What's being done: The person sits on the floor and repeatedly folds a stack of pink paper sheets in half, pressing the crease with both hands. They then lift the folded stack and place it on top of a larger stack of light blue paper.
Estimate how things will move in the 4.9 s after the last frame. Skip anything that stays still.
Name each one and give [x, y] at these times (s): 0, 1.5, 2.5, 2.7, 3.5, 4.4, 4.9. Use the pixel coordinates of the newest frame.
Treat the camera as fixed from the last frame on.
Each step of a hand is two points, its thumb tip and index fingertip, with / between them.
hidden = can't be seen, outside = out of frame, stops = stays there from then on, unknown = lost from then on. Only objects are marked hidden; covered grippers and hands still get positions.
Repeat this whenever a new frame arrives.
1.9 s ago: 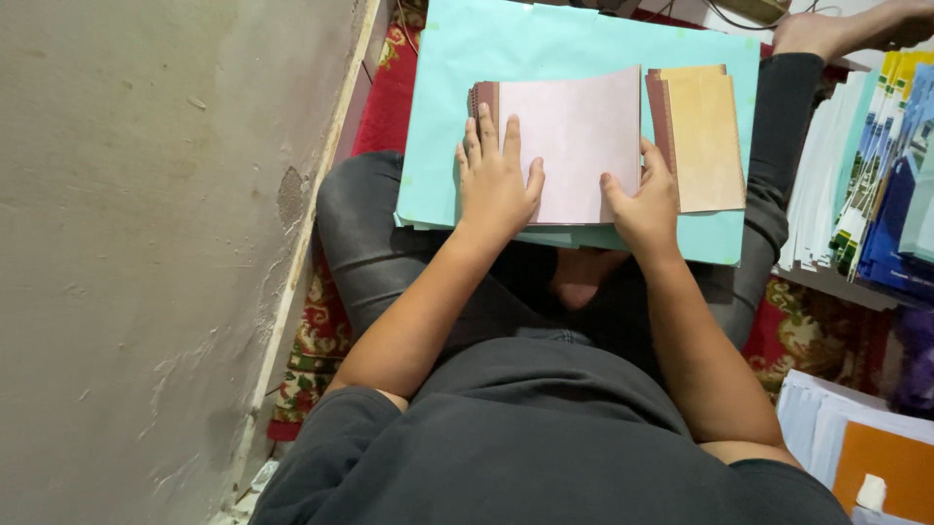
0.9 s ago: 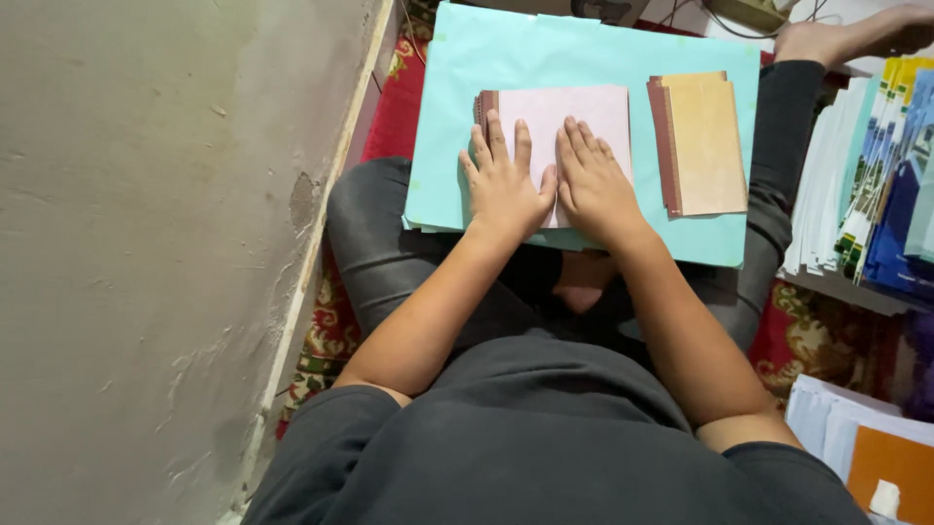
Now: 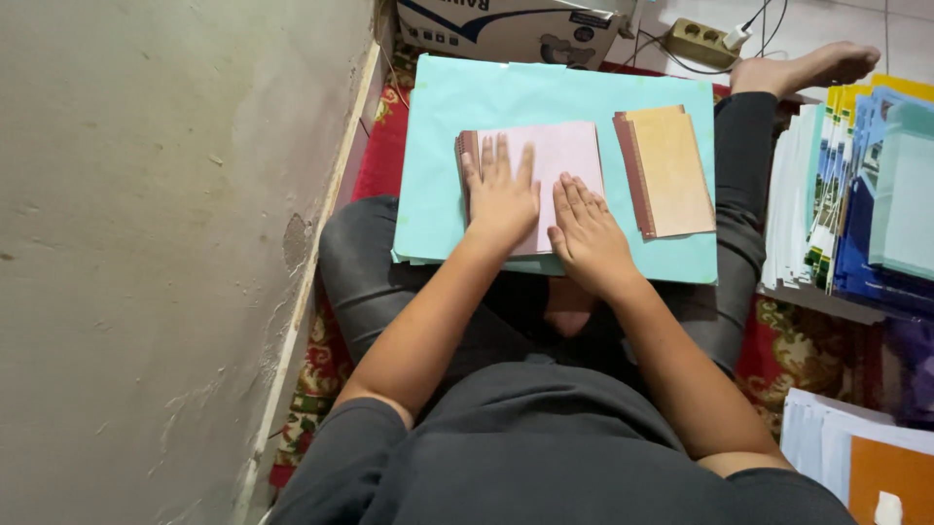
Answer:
left hand: [538, 181]/[528, 148] [544, 197]/[544, 162] [526, 183]/[519, 144] [526, 183]/[518, 146] [525, 168]/[518, 132] stops
right hand: [547, 230]/[555, 188] [564, 202]/[574, 160] [539, 194]/[541, 153] [554, 188]/[565, 148] [536, 183]/[540, 142] [547, 218]/[548, 178] [534, 219]/[531, 177]

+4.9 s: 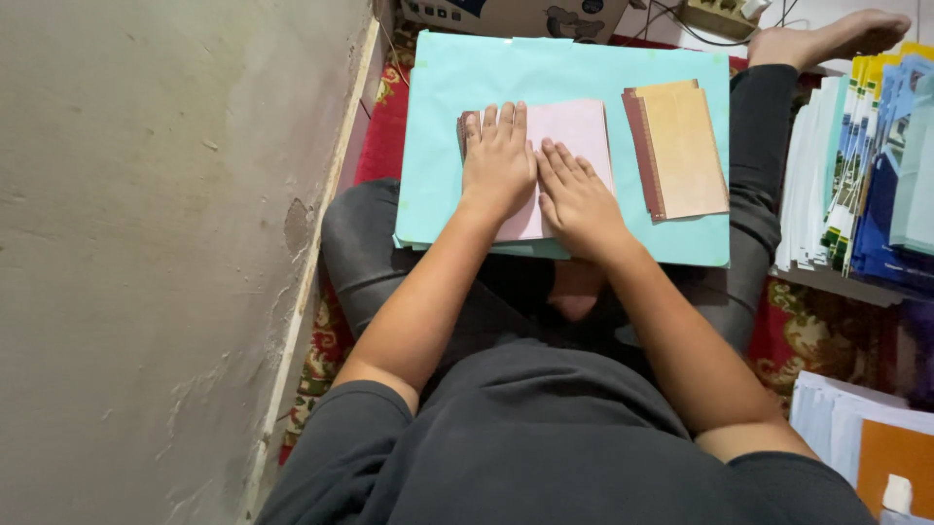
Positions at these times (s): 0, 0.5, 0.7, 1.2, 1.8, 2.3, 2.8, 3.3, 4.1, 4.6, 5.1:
left hand: [528, 145]/[520, 105] [527, 143]/[520, 105] [525, 142]/[520, 105] [526, 144]/[520, 105] [537, 138]/[532, 104] [534, 128]/[530, 102] [535, 128]/[530, 101] [546, 160]/[547, 123] [529, 131]/[517, 90] [526, 131]/[517, 92] [482, 154]/[502, 126]
right hand: [539, 199]/[536, 155] [559, 190]/[578, 150] [537, 184]/[542, 141] [545, 156]/[555, 118] [561, 168]/[580, 128] [539, 177]/[543, 132] [564, 148]/[577, 109] [568, 149]/[582, 107] [562, 171]/[569, 134] [654, 184]/[711, 157] [659, 183]/[730, 148]

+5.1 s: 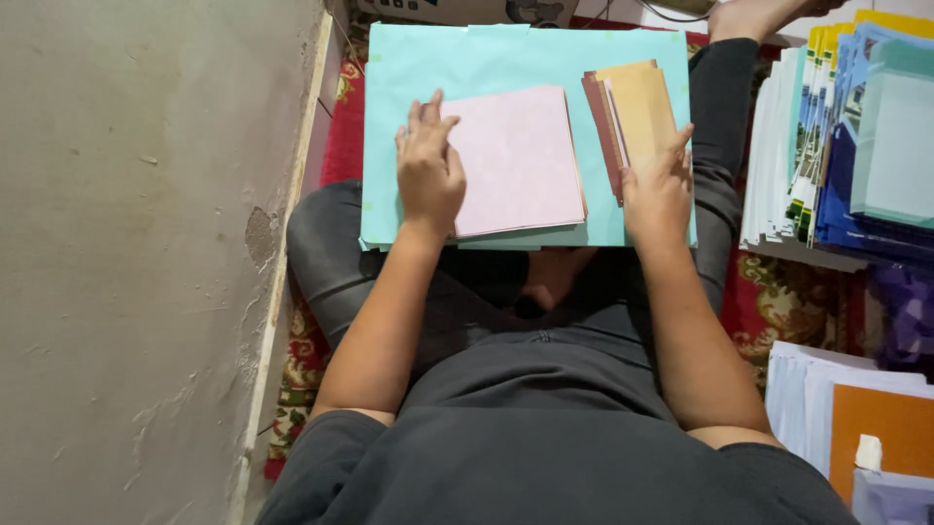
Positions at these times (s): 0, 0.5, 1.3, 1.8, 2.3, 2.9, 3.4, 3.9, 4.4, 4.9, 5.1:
folded pink and tan paper sheet: [642, 134] [679, 132] [510, 154] [507, 154] [503, 160] stops
left hand: [443, 152]/[461, 122] [402, 150]/[419, 132] [491, 177]/[490, 144] [506, 182]/[487, 135] [504, 186]/[489, 137] [498, 176]/[486, 129] [497, 117]/[492, 79] [491, 119]/[476, 86] [492, 125]/[478, 87] [522, 210]/[524, 166] [519, 136]/[507, 97]
right hand: [626, 169]/[692, 130] [739, 152]/[746, 133] [562, 184]/[577, 164] [553, 188]/[569, 165] [517, 174]/[497, 129] [505, 152]/[500, 109] [537, 175]/[538, 130] [519, 182]/[509, 139] [511, 138]/[513, 98] [540, 153]/[550, 107] [541, 153]/[550, 111]

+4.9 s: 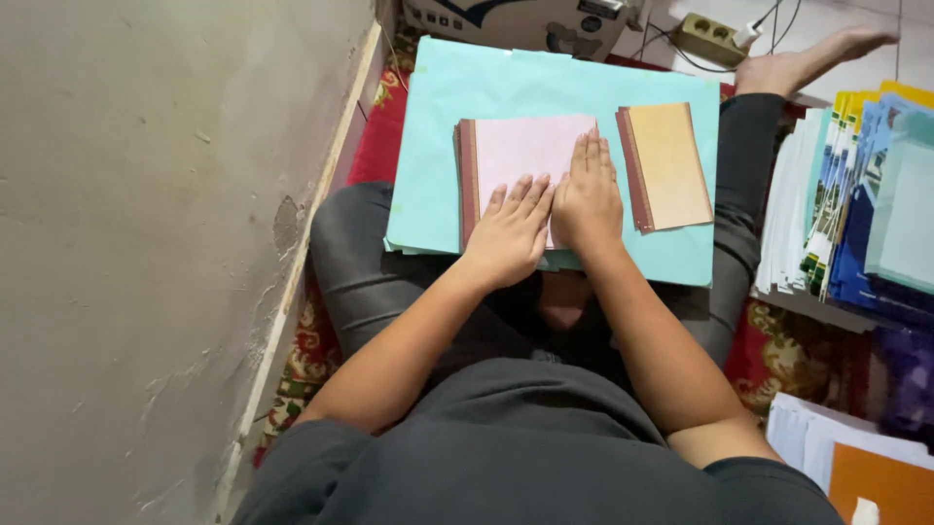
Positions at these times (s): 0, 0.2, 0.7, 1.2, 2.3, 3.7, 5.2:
folded pink and tan paper sheet: [665, 166] [665, 166] [665, 166] [665, 166] [665, 168] [538, 173] [533, 180]
left hand: [545, 233]/[552, 191] [550, 162]/[542, 124] [524, 198]/[514, 153] [523, 199]/[513, 153] [538, 196]/[546, 156] [513, 184]/[480, 141] [522, 189]/[480, 142]
right hand: [568, 180]/[582, 138] [569, 180]/[582, 141] [553, 180]/[567, 148] [538, 172]/[547, 133] [643, 212]/[697, 179] [585, 200]/[600, 178] [530, 209]/[536, 168]

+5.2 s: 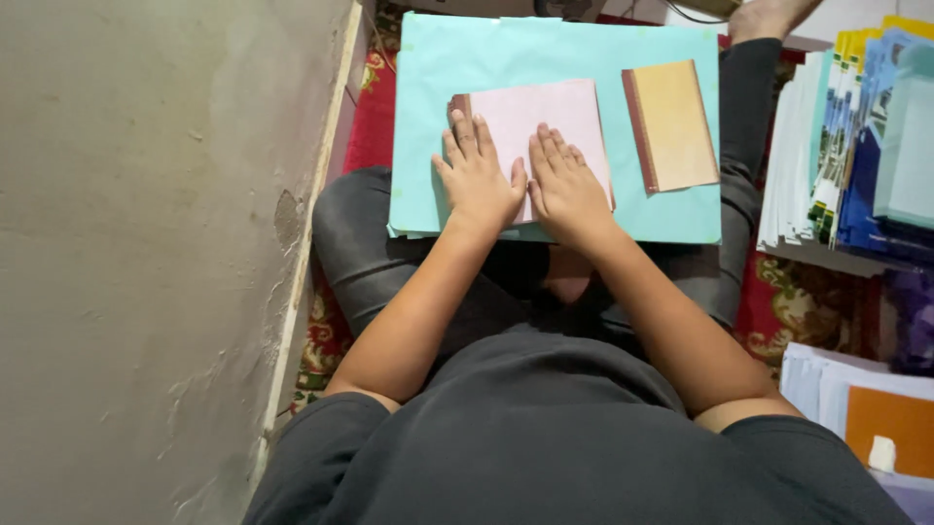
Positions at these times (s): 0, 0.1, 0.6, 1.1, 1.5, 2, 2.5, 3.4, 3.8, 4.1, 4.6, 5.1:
left hand: [520, 162]/[475, 116] [521, 164]/[476, 115] [540, 155]/[490, 111] [560, 183]/[552, 139] [529, 124]/[517, 86] [525, 125]/[512, 89] [525, 122]/[510, 86] [537, 176]/[540, 132] [529, 169]/[524, 127] [537, 140]/[533, 106] [543, 144]/[542, 106] [547, 171]/[542, 126]
right hand: [530, 182]/[533, 138] [529, 169]/[529, 125] [565, 168]/[574, 124] [565, 168]/[572, 126] [564, 170]/[570, 127] [549, 202]/[536, 156] [563, 148]/[570, 106] [564, 157]/[569, 113] [548, 148]/[530, 102] [550, 186]/[541, 142] [551, 194]/[548, 150] [553, 193]/[551, 149]

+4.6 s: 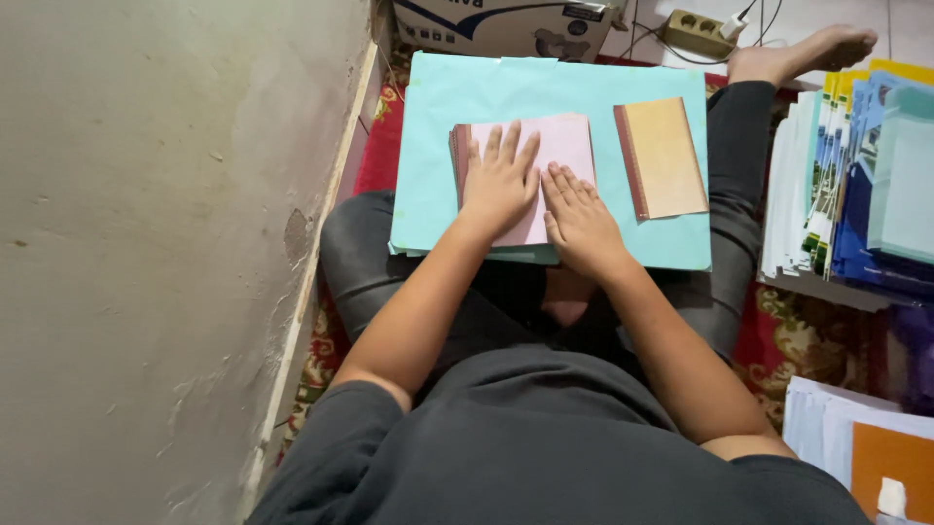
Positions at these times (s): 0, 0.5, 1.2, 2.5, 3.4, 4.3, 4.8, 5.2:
folded pink and tan paper sheet: [525, 179] [527, 179] [529, 181] [482, 180] hidden hidden hidden hidden
folded pink and tan paper sheet: [660, 157] [660, 157] [660, 154] [563, 159] [529, 174] stops
left hand: [538, 169]/[537, 135] [541, 194]/[537, 153] [537, 196]/[536, 154] [490, 177]/[474, 133] [507, 187]/[472, 146] [520, 196]/[525, 154] [519, 194]/[517, 151] [521, 193]/[517, 151]
right hand: [546, 217]/[543, 175] [549, 216]/[546, 174] [637, 194]/[685, 159] [611, 188]/[619, 166] [580, 196]/[598, 150] [563, 214]/[571, 191] [536, 177]/[526, 134] [538, 187]/[535, 149]

